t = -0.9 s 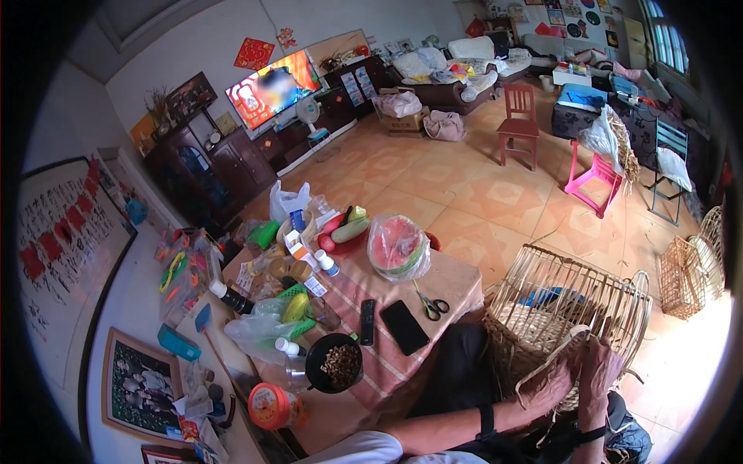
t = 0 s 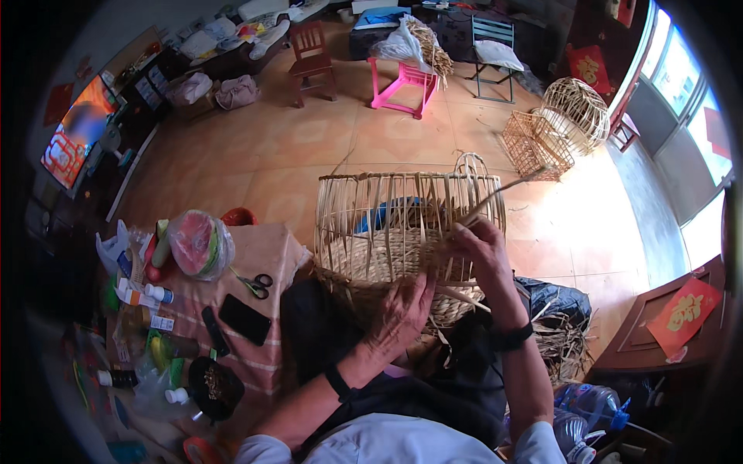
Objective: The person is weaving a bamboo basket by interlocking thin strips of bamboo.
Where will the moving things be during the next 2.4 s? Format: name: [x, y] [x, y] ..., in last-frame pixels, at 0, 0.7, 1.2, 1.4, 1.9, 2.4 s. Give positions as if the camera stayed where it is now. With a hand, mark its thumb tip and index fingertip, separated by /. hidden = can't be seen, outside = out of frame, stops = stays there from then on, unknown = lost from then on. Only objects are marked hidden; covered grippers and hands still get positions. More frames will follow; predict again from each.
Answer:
long thin weaving strip: [488, 200] [438, 259] [402, 276] [366, 264] [439, 261] [439, 271]
left hand: [419, 301]/[432, 273] [430, 298]/[432, 280] [421, 307]/[430, 289] [425, 306]/[429, 289] [422, 306]/[432, 281] [421, 304]/[427, 289]
right hand: [461, 225]/[454, 226] [432, 257]/[439, 258] [432, 269]/[434, 261] [432, 269]/[431, 253] [473, 287]/[481, 279] [451, 312]/[449, 312]

